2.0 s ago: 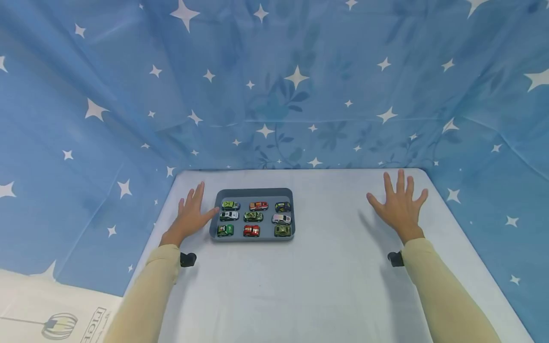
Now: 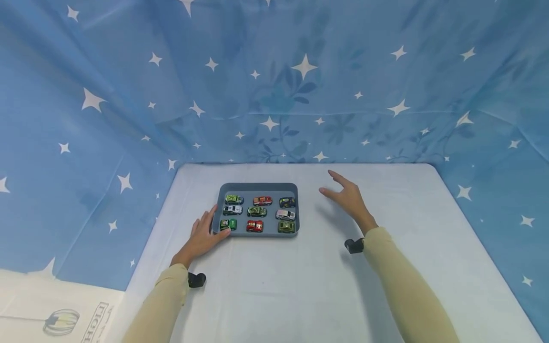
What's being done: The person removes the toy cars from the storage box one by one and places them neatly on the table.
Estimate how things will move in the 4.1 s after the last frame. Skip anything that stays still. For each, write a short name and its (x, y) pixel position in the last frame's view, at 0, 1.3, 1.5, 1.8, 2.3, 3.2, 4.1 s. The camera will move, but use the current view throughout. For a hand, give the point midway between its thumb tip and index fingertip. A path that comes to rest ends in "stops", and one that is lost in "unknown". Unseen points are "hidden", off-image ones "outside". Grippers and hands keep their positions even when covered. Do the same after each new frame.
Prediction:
lime green toy car: (234, 199) (234, 199) (234, 199) (234, 199) (234, 199) (232, 197) (241, 188)
right hand: (329, 179) (262, 185) (253, 187) (242, 189) (234, 191) (232, 196) (241, 188)

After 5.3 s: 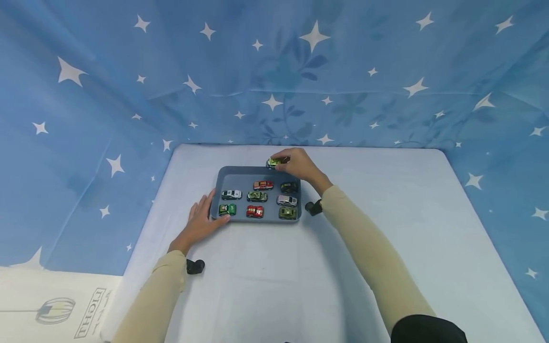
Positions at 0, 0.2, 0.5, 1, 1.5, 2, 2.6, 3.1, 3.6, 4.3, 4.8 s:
lime green toy car: (276, 163) (284, 164) (297, 164) (312, 169) (315, 175) (313, 181) stops
right hand: (277, 163) (285, 164) (297, 164) (314, 169) (317, 176) (316, 180) (315, 182) (311, 174) (309, 165) (287, 159) (268, 158)

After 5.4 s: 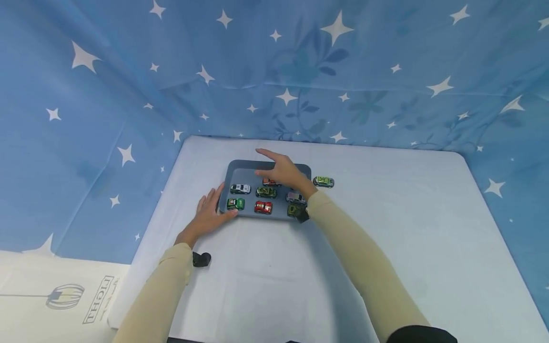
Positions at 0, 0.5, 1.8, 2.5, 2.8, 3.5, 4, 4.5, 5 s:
white and green toy car: (240, 189) (240, 189) (239, 191) (239, 190) (239, 190) (238, 186) (248, 182) (264, 179) (281, 179)
right hand: (259, 161) (244, 170) (238, 188) (241, 192) (241, 191) (240, 187) (250, 182) (266, 180) (285, 180)

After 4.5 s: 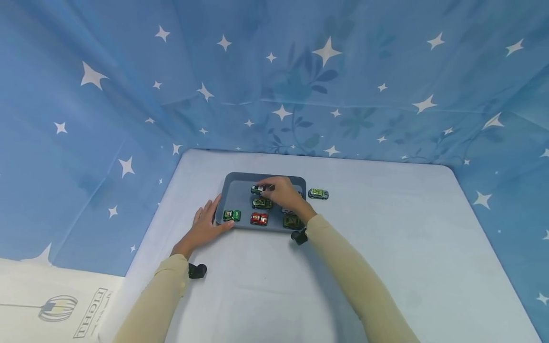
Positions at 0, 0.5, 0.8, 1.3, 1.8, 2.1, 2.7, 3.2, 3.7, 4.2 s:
white and green toy car: (260, 190) (277, 189) (286, 189) (298, 191) (312, 193) (316, 196) (318, 205) stops
right hand: (262, 190) (281, 190) (289, 190) (302, 192) (316, 194) (323, 198) (325, 205) stops

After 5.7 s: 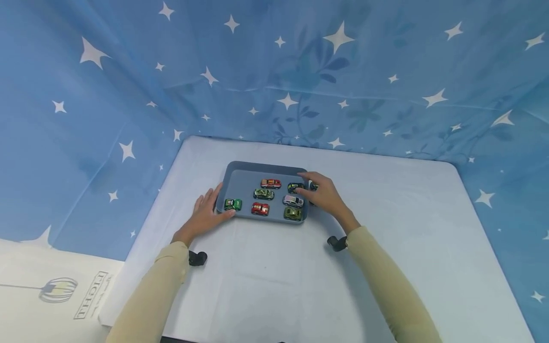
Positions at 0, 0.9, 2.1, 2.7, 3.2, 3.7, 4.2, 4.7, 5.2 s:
dark green toy car: (233, 204) (233, 204) (233, 204) (232, 202) (232, 202) (232, 202) (234, 202) (240, 199) (252, 196)
right hand: (301, 182) (267, 180) (228, 197) (227, 198) (229, 201) (230, 202) (232, 201) (239, 198) (249, 196)

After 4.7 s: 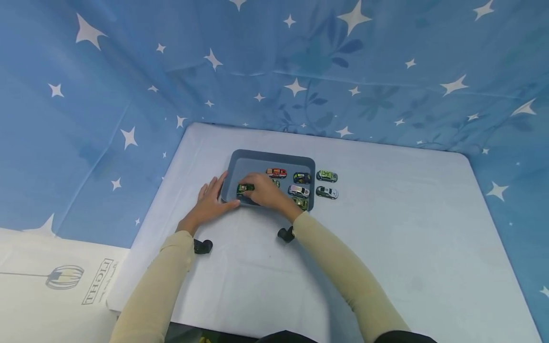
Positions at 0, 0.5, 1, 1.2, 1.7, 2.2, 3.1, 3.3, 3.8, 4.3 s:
dark green toy car: (245, 190) (257, 187) (276, 187) (282, 187) (299, 187) (319, 189) (330, 204) (328, 206) stops
right hand: (244, 189) (255, 187) (273, 187) (281, 188) (299, 187) (318, 188) (332, 204) (330, 206) stops

